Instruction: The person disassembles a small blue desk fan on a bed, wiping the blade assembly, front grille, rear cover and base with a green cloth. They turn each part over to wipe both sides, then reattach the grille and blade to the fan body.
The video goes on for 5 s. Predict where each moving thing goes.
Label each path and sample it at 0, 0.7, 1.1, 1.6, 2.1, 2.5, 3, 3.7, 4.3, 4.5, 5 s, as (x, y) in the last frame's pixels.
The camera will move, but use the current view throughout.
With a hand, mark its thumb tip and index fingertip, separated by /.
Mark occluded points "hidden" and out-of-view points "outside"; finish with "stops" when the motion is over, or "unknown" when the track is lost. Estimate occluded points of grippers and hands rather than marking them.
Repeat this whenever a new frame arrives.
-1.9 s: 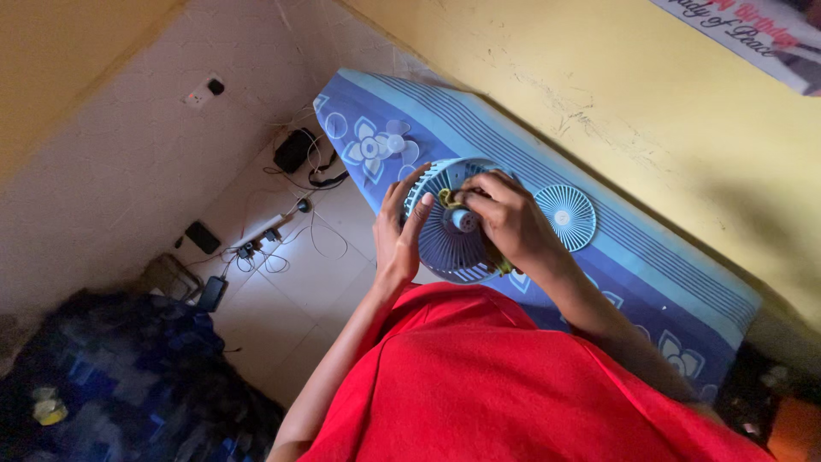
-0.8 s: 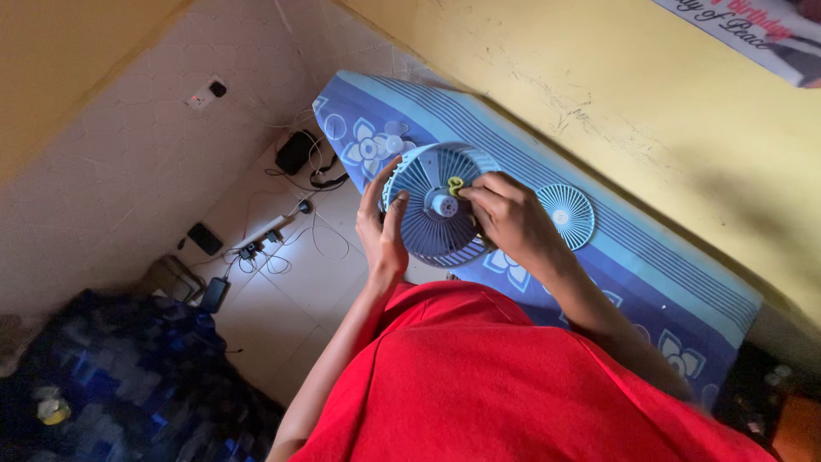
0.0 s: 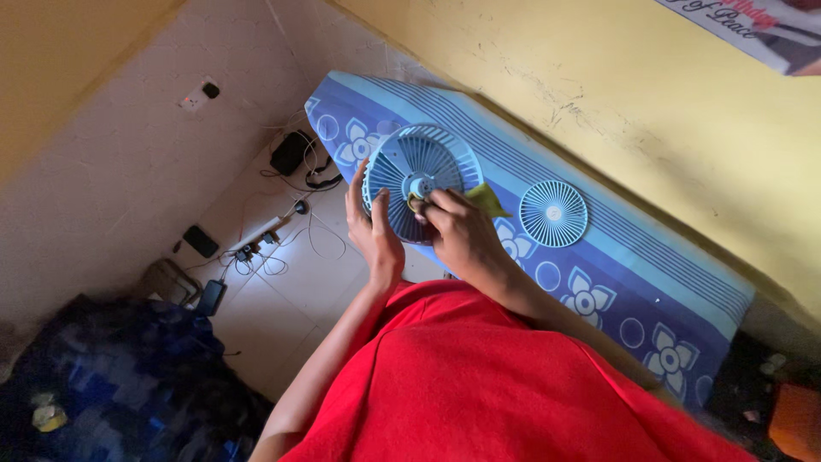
blue fan body with rear cage: (421, 184) (425, 179) (420, 180) (419, 185) (425, 194) (425, 197) (420, 186) (426, 197) (430, 203) (425, 195) (422, 197)
green cloth: (482, 200) (481, 192) (444, 197) (424, 181) (444, 255) (452, 264) (433, 184) (457, 263) (458, 267) (433, 174) (419, 177)
left hand: (382, 193)/(364, 162) (395, 197)/(367, 157) (391, 198)/(362, 155) (394, 199)/(371, 155) (403, 204)/(385, 161) (407, 202)/(388, 163) (399, 197)/(380, 152) (407, 200)/(392, 162) (409, 205)/(392, 165) (407, 204)/(386, 163) (406, 202)/(384, 162)
right hand: (424, 216)/(418, 206) (442, 207)/(434, 198) (421, 208)/(423, 208) (437, 181)/(437, 171) (424, 193)/(428, 184) (426, 203)/(429, 196) (428, 182)/(438, 172) (429, 208)/(429, 198) (432, 213)/(429, 201) (431, 194)/(435, 185) (424, 200)/(428, 186)

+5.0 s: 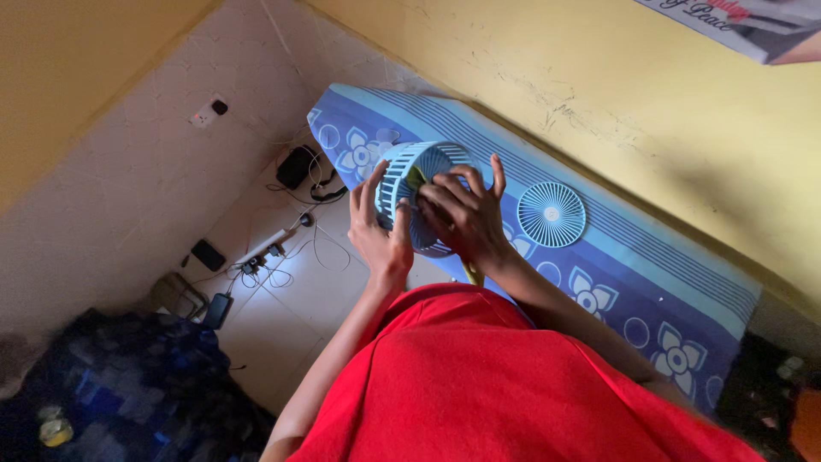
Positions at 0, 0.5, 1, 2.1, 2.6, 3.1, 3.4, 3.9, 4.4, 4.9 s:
green cloth: (417, 180) (442, 195) (440, 210) (424, 195) (465, 201) (432, 183) (421, 181) (432, 189) (437, 197) (410, 193)
left hand: (405, 203)/(382, 165) (406, 205)/(390, 170) (395, 200)/(383, 166) (394, 202)/(379, 167) (381, 203)/(373, 171) (389, 202)/(378, 165) (374, 206)/(361, 171) (376, 197)/(361, 163) (383, 199)/(367, 162) (392, 206)/(378, 171)
right hand: (423, 202)/(426, 188) (424, 201)/(443, 190) (441, 212)/(441, 204) (422, 213)/(431, 184) (473, 190)/(476, 187) (447, 194)/(444, 178) (438, 208)/(432, 192) (439, 212)/(433, 202) (440, 196)/(435, 186) (418, 213)/(418, 200)

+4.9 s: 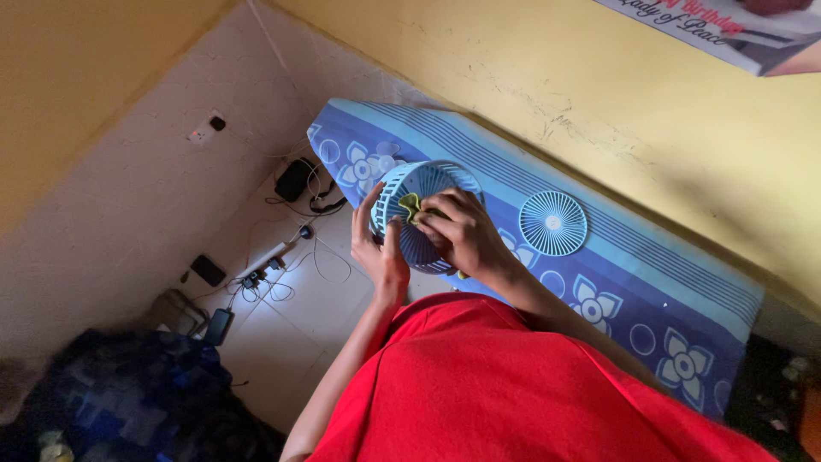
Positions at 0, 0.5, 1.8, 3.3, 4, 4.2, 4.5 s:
blue fan body with rear cage: (421, 216) (414, 201) (427, 207) (458, 240) (456, 246) stops
green cloth: (413, 207) (465, 228) (489, 199) (456, 201) (461, 212) (464, 215) (471, 212)
left hand: (395, 220)/(381, 185) (364, 202)/(367, 184) (383, 202)/(384, 189) (424, 211)/(433, 190) (422, 213)/(432, 194) (427, 210)/(437, 196) (433, 197)/(443, 194)
right hand: (421, 226)/(421, 214) (466, 202)/(459, 198) (469, 203)/(476, 192) (456, 197)/(455, 164) (454, 197)/(452, 187) (456, 202)/(457, 190) (465, 187)/(470, 186)

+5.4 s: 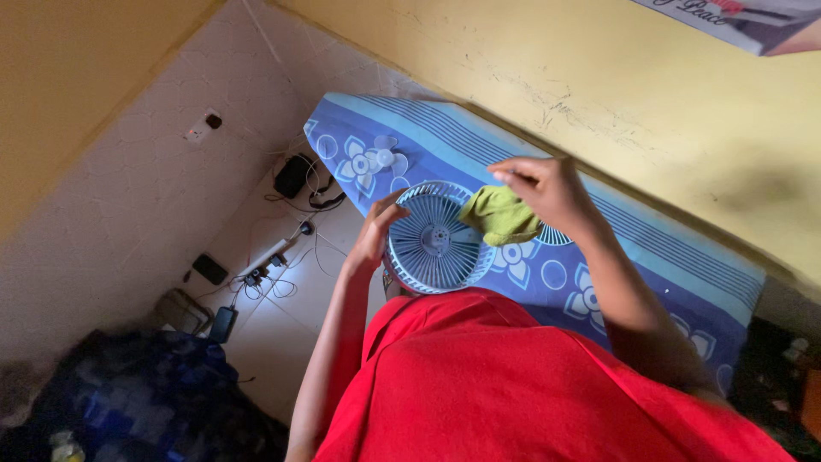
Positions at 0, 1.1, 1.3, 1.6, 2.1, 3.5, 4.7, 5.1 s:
green cloth: (500, 214) (468, 215) (466, 220) (464, 211) (462, 211) (457, 220) (441, 184) (426, 219)
left hand: (403, 210)/(413, 191) (414, 215)/(433, 195) (420, 215)/(435, 197) (417, 214)/(433, 192) (425, 214)/(445, 192) (415, 202)/(439, 191) (409, 199)/(423, 191) (411, 205)/(423, 193)
right hand: (496, 177)/(492, 169) (490, 197)/(480, 187) (480, 209)/(468, 190) (476, 201)/(472, 186) (469, 197)/(462, 182) (462, 195)/(461, 184) (427, 232)/(435, 222) (434, 218)/(429, 213)

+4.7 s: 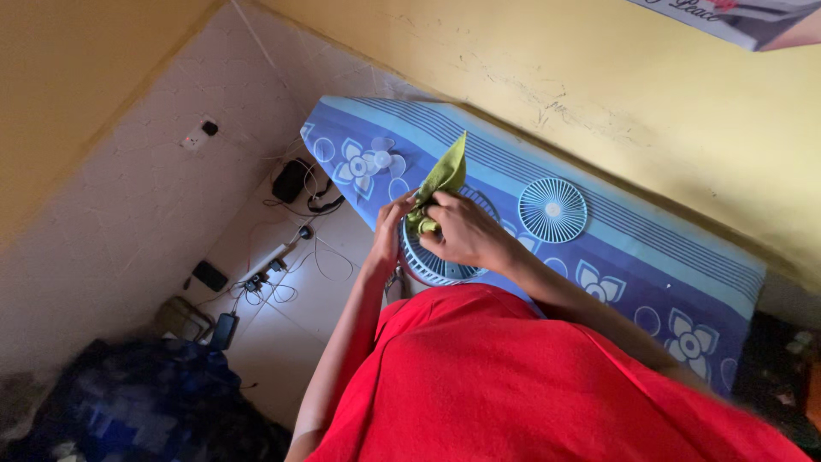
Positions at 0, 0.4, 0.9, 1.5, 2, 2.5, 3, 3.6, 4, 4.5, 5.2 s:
blue fan body with rear cage: (446, 239) (449, 242) (452, 240) (459, 235) (443, 241) (445, 239) (461, 229) (454, 235) (458, 236) (454, 237) (393, 193)
green cloth: (439, 186) (425, 221) (421, 243) (435, 234) (438, 216) (446, 213) (432, 254) (459, 213) (445, 217) (411, 241) (467, 180)
left hand: (407, 202)/(421, 193) (409, 207)/(421, 195) (408, 208)/(423, 200) (417, 201)/(435, 191) (400, 214)/(413, 198) (404, 218)/(414, 200) (411, 203)/(424, 188) (417, 208)/(426, 195) (413, 208)/(429, 196) (399, 203)/(427, 197) (362, 207)/(349, 172)
right hand: (426, 234)/(433, 225) (432, 220)/(428, 216) (440, 270)/(426, 264) (444, 238)/(434, 236) (469, 237)/(472, 239) (458, 238)/(461, 221) (419, 227)/(418, 223) (471, 189)/(478, 195) (426, 230)/(429, 226) (405, 253)/(406, 232) (475, 168)/(477, 142)

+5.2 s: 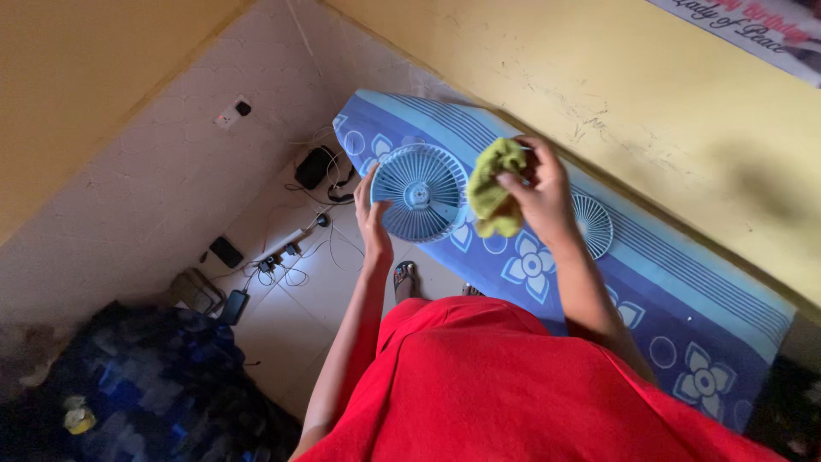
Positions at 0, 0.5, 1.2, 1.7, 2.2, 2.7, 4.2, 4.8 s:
blue fan body with rear cage: (419, 193) (398, 216) (463, 200) (464, 209) stops
green cloth: (495, 187) (425, 247) (571, 267) (587, 286) (580, 276) (522, 211) (435, 164) (436, 148)
round blue front grille: (588, 227) (588, 227) (588, 227) (588, 227) (573, 223) (461, 187) (450, 220) (446, 210)
left hand: (386, 203)/(377, 166) (369, 222)/(361, 197) (440, 203)/(427, 180) (434, 218)/(416, 205) (429, 212)/(410, 194) (436, 197)/(440, 185) (442, 212)/(437, 175) (445, 206)/(441, 195)
right hand: (505, 176)/(510, 150) (434, 251)/(425, 244) (594, 230)/(580, 231) (589, 252)/(608, 277) (574, 235)/(580, 243) (507, 173)/(508, 161) (432, 145)/(437, 149) (432, 125)/(425, 139)

